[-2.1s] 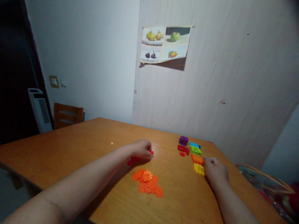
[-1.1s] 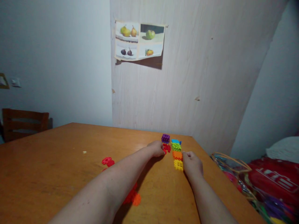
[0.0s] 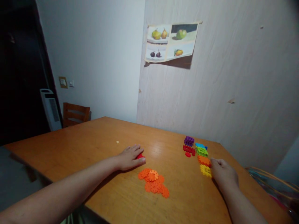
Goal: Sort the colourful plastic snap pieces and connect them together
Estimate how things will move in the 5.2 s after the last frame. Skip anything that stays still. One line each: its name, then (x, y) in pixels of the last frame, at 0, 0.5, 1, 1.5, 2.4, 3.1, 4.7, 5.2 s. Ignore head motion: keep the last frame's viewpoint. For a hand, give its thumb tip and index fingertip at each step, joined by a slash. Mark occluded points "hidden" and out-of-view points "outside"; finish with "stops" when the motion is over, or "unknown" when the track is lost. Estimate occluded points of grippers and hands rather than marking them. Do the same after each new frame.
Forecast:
red snowflake disc: hidden hidden hidden (161, 152) (188, 151) (188, 153) hidden hidden
left hand: (144, 160)/(143, 151) (166, 158)/(165, 151) (159, 153)/(160, 152) (162, 155)/(160, 154) (189, 155)/(185, 153) (171, 148)/(170, 149) (189, 153)/(186, 152) unknown

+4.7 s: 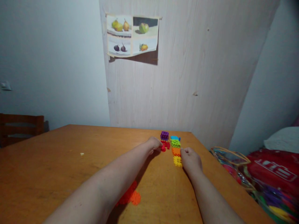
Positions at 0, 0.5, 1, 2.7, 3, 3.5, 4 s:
red snowflake disc: hidden hidden hidden (150, 146) (157, 147) stops

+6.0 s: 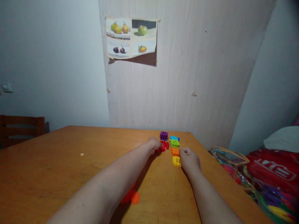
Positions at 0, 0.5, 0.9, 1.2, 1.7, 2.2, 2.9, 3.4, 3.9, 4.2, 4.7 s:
red snowflake disc: hidden hidden hidden (131, 154) (142, 151) (151, 149) (155, 149) (157, 150) (157, 150) (157, 150) hidden
red snowflake disc: hidden hidden hidden (130, 158) hidden hidden hidden hidden (131, 156) (131, 157) (156, 147)
left hand: (165, 149)/(163, 149) (165, 151)/(163, 149) (153, 145)/(152, 146) (132, 150)/(132, 150) (134, 156)/(131, 155) (152, 149)/(149, 148) (163, 149)/(162, 147) (137, 151)/(137, 151) (130, 160)/(130, 157) (132, 159)/(130, 157) (156, 147)/(154, 147)

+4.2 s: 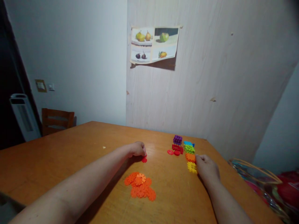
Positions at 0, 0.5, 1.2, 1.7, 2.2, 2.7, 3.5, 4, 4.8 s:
red snowflake disc: (145, 155) (169, 150) (174, 151) (172, 151) (170, 152) (170, 152) (170, 152) hidden hidden
red snowflake disc: (144, 160) hidden hidden hidden hidden (144, 160) (157, 153) (162, 153) (171, 152)
left hand: (146, 157)/(145, 156) (170, 150)/(168, 149) (177, 152)/(175, 151) (181, 156)/(177, 154) (173, 150)/(168, 149) (143, 162)/(144, 157) (160, 153)/(157, 153) unknown

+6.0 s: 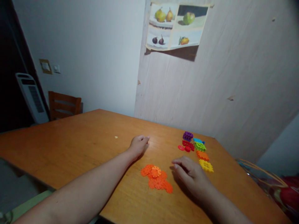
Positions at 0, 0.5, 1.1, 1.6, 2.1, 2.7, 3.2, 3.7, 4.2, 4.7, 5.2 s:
orange snowflake disc: hidden hidden (156, 174) (183, 154) (186, 155) stops
light orange snowflake disc: (156, 172) (156, 172) (156, 172) (156, 172) (156, 172) (156, 172) (157, 171) (158, 168) (168, 159) (176, 157) (176, 157)
right hand: (177, 166)/(173, 166) (158, 179)/(158, 173) (158, 179)/(157, 173) (183, 156)/(186, 159) (189, 160)/(187, 162) (169, 163)/(167, 163) (158, 178)/(159, 173) (160, 172)/(159, 172) (172, 157)/(171, 163) (183, 155)/(181, 159) (178, 165)/(177, 162)

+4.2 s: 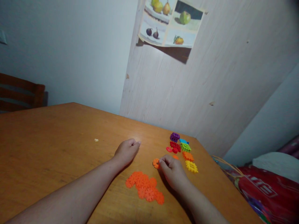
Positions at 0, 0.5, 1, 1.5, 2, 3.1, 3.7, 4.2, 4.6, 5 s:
light orange snowflake disc: (157, 164) (165, 160) (164, 160) (169, 156) (170, 156) (170, 156) (170, 156) (169, 152) (160, 155) (156, 157)
left hand: (140, 142)/(134, 151) (140, 143)/(134, 151) (140, 143)/(134, 151) (140, 143)/(134, 151) (140, 143)/(134, 151) (141, 144)/(135, 152) (141, 144)/(135, 152) (143, 145)/(137, 153) (156, 156)/(154, 159) (156, 160)/(154, 160)
right hand: (161, 162)/(161, 168) (172, 158)/(169, 162) (167, 169)/(165, 165) (172, 164)/(170, 159) (181, 160)/(177, 158) (180, 156)/(178, 155) (171, 156)/(173, 158) (173, 150)/(172, 158) (164, 154)/(166, 164) (160, 156)/(159, 166)

